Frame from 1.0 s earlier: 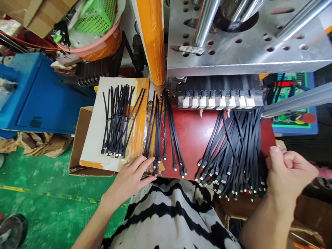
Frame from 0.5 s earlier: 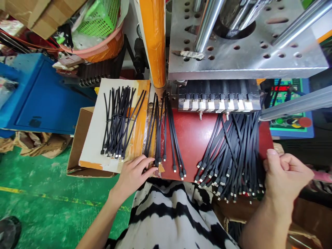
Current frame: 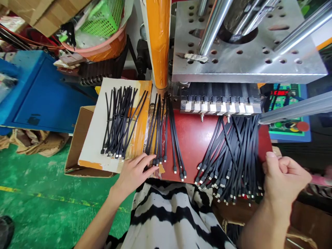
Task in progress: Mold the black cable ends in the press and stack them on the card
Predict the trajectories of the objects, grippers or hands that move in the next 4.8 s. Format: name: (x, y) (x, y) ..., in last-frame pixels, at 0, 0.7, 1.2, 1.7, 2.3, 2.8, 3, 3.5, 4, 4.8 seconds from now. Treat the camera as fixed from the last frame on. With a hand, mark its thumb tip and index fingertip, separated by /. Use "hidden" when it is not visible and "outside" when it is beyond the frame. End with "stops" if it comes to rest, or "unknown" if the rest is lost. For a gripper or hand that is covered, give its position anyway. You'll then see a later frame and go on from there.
bunch of molded black cables: (219, 91) (219, 91) (219, 91) (219, 91) (219, 91) (203, 86) (205, 83) (220, 198) (219, 180) (129, 133)
left hand: (157, 166)/(155, 157) (163, 164)/(159, 160) (164, 167)/(163, 165) (141, 154)/(146, 154) (150, 154)/(155, 155) (149, 152)/(154, 152) (149, 155)/(154, 155) (219, 231)/(231, 205) (243, 229)/(220, 231) (117, 170)/(127, 163)
right hand: (263, 154)/(283, 177) (263, 153)/(282, 176) (263, 153)/(283, 177) (262, 153)/(282, 177) (257, 127)/(251, 124) (222, 50)/(212, 45) (230, 69)/(220, 73) (269, 176)/(249, 179) outside (102, 137)/(112, 136)

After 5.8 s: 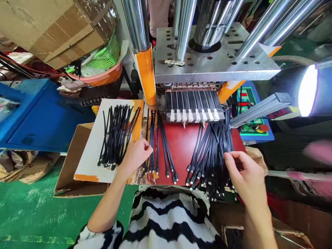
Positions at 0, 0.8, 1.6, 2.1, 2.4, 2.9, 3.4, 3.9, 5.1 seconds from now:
flat black cable: (151, 142) (156, 135) (179, 161) (183, 160) (180, 165) (175, 158) (167, 103) (169, 99) (168, 101)
flat black cable: (227, 142) (196, 147) (184, 161) (187, 164) (192, 167) (176, 157) (176, 101) (175, 99) (173, 101)
left hand: (149, 147)/(149, 151) (157, 147)/(155, 150) (187, 183)/(173, 197) (190, 150)/(189, 158) (191, 155)/(193, 162) (186, 137)/(178, 146) (167, 93)/(169, 93) (173, 123)/(176, 113) (158, 130)/(155, 130)
right hand: (224, 155)/(224, 161) (201, 161)/(203, 170) (177, 186)/(181, 190) (179, 170)/(181, 185) (187, 169)/(177, 170) (168, 159)/(172, 171) (171, 100)/(185, 108) (173, 97)/(178, 102) (204, 128)/(206, 127)

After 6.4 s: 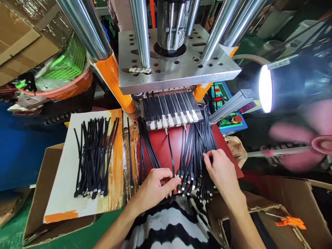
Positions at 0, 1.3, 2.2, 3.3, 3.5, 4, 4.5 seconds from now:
flat black cable: (171, 156) (167, 164) (152, 110) (156, 106) stops
flat black cable: (206, 147) (173, 176) (175, 128) (170, 111) (166, 105) (163, 107) (163, 107)
flat black cable: hidden hidden hidden hidden hidden (141, 151) (135, 147)
left hand: (182, 179)/(172, 191) (171, 149)/(172, 153) (154, 101)/(155, 102) (171, 128)/(169, 114) (167, 110)/(165, 101) (145, 142)/(142, 147) (140, 163)/(140, 164)
right hand: (205, 153)/(206, 160) (168, 182)/(176, 197) (165, 135)/(181, 143) (177, 110)/(167, 107) (170, 99)/(164, 98) (191, 135)/(193, 135) (200, 157)/(200, 160)

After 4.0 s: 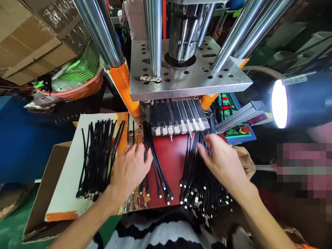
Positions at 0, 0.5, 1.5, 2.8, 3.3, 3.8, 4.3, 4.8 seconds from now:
flat black cable: (145, 156) (139, 151) (184, 164) (177, 117) (176, 110) (177, 111) stops
flat black cable: hidden (206, 155) (188, 175) (195, 145) (185, 107) (188, 108) (185, 110) (182, 112)
left hand: (150, 147)/(147, 151) (143, 167)/(143, 168) (185, 204)/(184, 200) (181, 107)/(176, 113) (181, 135)/(185, 124) (191, 137)/(188, 120) (183, 101)/(178, 101) (146, 158)/(143, 160)
right hand: (197, 144)/(199, 143) (206, 167)/(206, 169) (181, 183)/(184, 199) (188, 153)/(200, 164) (180, 106)/(187, 113) (191, 109)/(186, 105) (186, 93)/(179, 94) (193, 165)/(196, 169)

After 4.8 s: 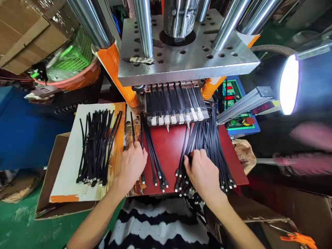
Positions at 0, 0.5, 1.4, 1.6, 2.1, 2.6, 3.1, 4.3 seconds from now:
flat black cable: (142, 142) (145, 164) (182, 156) (178, 157) (188, 157) (179, 174) (175, 151) (184, 101)
flat black cable: (191, 144) (192, 145) (191, 157) (189, 160) (191, 152) (187, 170) (178, 152) (195, 102)
left hand: (142, 149)/(139, 151) (152, 161)/(148, 161) (192, 166)/(188, 175) (191, 185)/(180, 194) (184, 159)/(181, 152) (201, 166)/(196, 169) (189, 119)/(187, 126) (198, 126)/(198, 109)
right hand: (189, 157)/(192, 161) (190, 160)/(190, 162) (186, 178)/(196, 196) (175, 194)/(183, 197) (182, 174)/(179, 182) (184, 177)/(178, 187) (173, 178)/(184, 192) (198, 93)/(197, 96)

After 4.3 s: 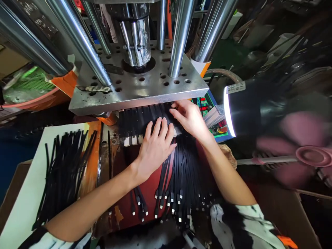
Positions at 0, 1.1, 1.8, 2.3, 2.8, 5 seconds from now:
small bunch of black cables: (138, 197) (138, 197) (138, 197) (138, 197) (138, 197) (109, 173)
left hand: (173, 143)/(171, 125) (128, 235)/(132, 231) (126, 217)/(124, 212) (128, 219)/(131, 218) (118, 226)/(124, 230) (109, 175)/(107, 180)
right hand: (170, 111)/(169, 113) (226, 198)/(230, 203) (201, 198)/(201, 192) (201, 198)/(202, 195) outside unknown

